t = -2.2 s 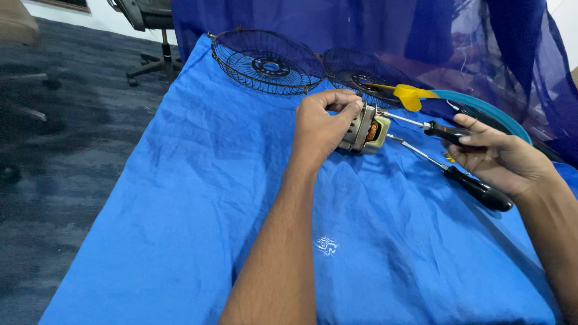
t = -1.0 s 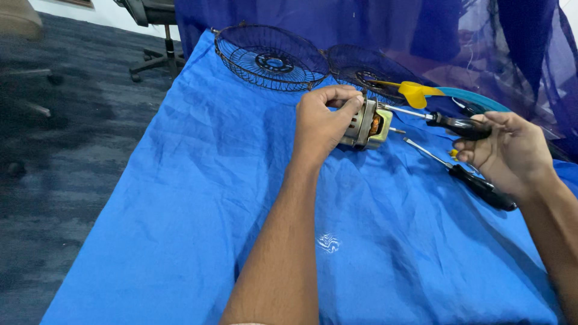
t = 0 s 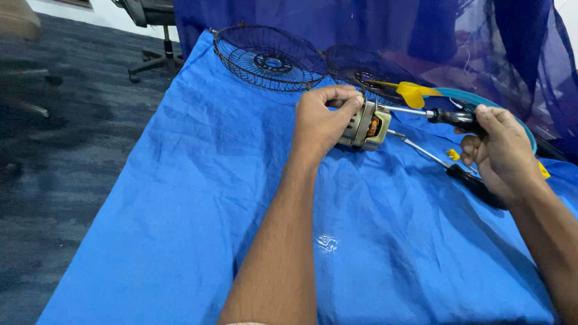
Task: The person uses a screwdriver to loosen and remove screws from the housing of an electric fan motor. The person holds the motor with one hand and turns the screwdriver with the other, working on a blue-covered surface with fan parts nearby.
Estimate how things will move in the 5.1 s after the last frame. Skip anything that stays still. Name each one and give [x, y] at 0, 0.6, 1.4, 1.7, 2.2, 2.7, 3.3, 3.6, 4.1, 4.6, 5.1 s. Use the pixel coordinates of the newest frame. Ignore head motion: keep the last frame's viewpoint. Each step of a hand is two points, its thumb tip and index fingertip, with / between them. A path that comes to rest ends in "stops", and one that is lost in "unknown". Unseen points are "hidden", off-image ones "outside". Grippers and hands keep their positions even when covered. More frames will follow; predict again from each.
metal fan motor: [363, 125] [361, 123] [362, 120] [366, 123] [364, 122] [363, 122] [361, 125] [361, 126] [360, 122] [358, 120] [354, 117]
left hand: [359, 99]/[358, 94] [356, 96]/[356, 93] [354, 100]/[356, 91] [359, 103]/[361, 94] [356, 102]/[359, 94] [356, 102]/[359, 96] [352, 102]/[355, 96] [354, 103]/[357, 96] [352, 99]/[354, 93] [349, 98]/[352, 94] [345, 97]/[348, 93]
right hand: [484, 108]/[474, 115] [491, 115]/[470, 129] [493, 102]/[471, 120] [495, 103]/[475, 111] [498, 103]/[471, 120] [490, 104]/[479, 109] [492, 115]/[466, 121] [493, 102]/[466, 116] [488, 109]/[457, 122] [490, 109]/[475, 108] [487, 105]/[479, 109]

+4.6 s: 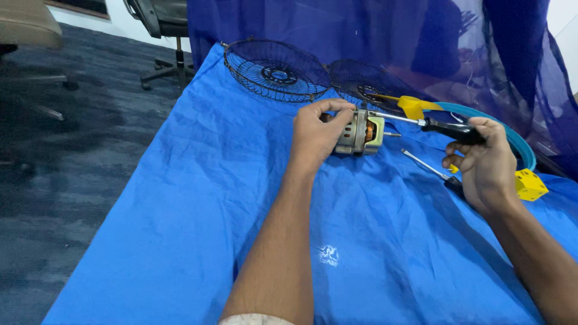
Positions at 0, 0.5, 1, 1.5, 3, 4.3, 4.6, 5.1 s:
metal fan motor: [357, 132] [353, 129] [352, 129] [355, 132] [359, 140] [365, 137] [352, 115] [343, 114]
black-handled screwdriver: [431, 125] [429, 122] [429, 122] [431, 125] [411, 129] [416, 112] [426, 111] [437, 101]
left hand: [349, 111]/[352, 107] [345, 110]/[348, 106] [345, 110]/[349, 107] [348, 112]/[353, 106] [348, 120]/[355, 114] [356, 121]/[345, 111] [333, 104]/[324, 106] [320, 109]/[315, 112]
right hand: [485, 124]/[471, 123] [481, 120]/[474, 124] [483, 117]/[464, 128] [484, 116]/[475, 134] [471, 123]/[478, 118] [464, 124]/[443, 125] [481, 119]/[472, 120] [494, 113]/[490, 114]

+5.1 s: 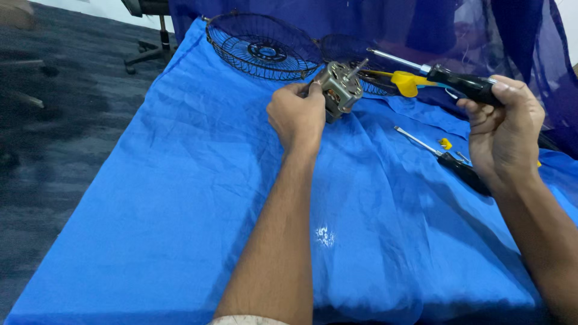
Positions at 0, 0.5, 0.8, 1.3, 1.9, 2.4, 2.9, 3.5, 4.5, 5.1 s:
metal fan motor: [339, 90] [351, 95] [363, 101] [345, 101] [350, 99] [349, 96] stops
black-handled screwdriver: [437, 74] [420, 91] [435, 93] [432, 89] [425, 103] [421, 106] [422, 106] [414, 114] [415, 120] [413, 126]
left hand: [314, 85]/[309, 89] [331, 86]/[327, 83] [343, 80]/[334, 63] [329, 80]/[319, 52] [333, 87]/[333, 66] [338, 89]/[334, 68] [340, 88]/[333, 68] [337, 87]/[335, 68] [337, 87]/[336, 78] [338, 86]/[337, 77]
right hand: [496, 85]/[492, 86] [482, 96]/[479, 96] [501, 91]/[497, 94] [498, 99]/[496, 99] [482, 107]/[488, 105] [481, 107]/[486, 109] [484, 109]/[490, 114] [451, 103]/[456, 119] [434, 125]/[431, 132] [438, 128]/[437, 149]

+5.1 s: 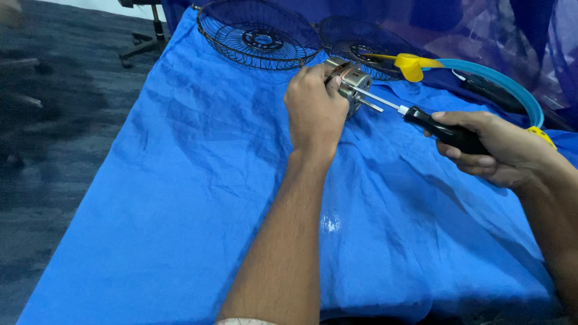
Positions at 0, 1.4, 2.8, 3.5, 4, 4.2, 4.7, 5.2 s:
black-handled screwdriver: [417, 116] [407, 125] [415, 118] [417, 115] [413, 117] [413, 114] [420, 99] [421, 107]
right hand: [443, 118]/[443, 140] [414, 136]/[409, 137] [430, 139]/[431, 125] [434, 135]/[430, 117] [431, 138]/[436, 127] [432, 117]/[429, 132] [450, 93]/[446, 125] [444, 122]/[431, 111]

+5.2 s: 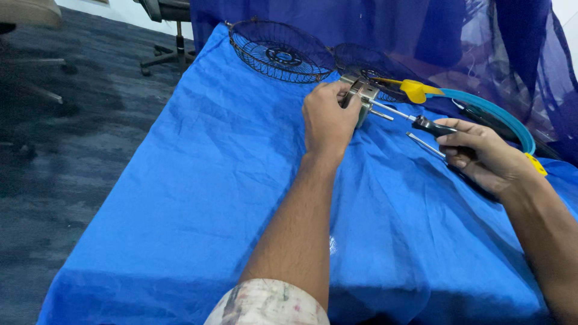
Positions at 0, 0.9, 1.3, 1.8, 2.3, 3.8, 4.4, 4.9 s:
left hand: [357, 93]/[351, 87] [355, 98]/[345, 72] [356, 93]/[349, 81] [352, 94]/[336, 76] [354, 96]/[339, 79] [354, 98]/[343, 89] stops
right hand: [444, 137]/[433, 128] [451, 130]/[432, 133] [455, 126]/[432, 129] [453, 130]/[432, 130] [451, 134]/[447, 135] [442, 128]/[433, 119] [446, 134]/[443, 121] [443, 143]/[440, 122]

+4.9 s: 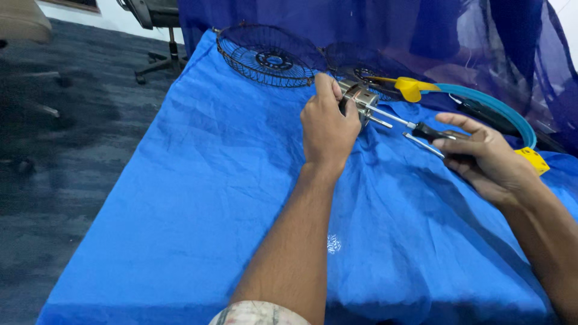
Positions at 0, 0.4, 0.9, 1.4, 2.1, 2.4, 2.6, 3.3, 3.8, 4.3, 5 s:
right hand: [442, 141]/[438, 119] [440, 135]/[426, 130] [442, 138]/[429, 133] [444, 136]/[430, 130] [441, 125]/[421, 137] [450, 140]/[429, 134] [438, 126]/[417, 141] [441, 144]/[431, 131] [436, 137]/[430, 123] [441, 135]/[429, 135] [448, 147]/[447, 123]

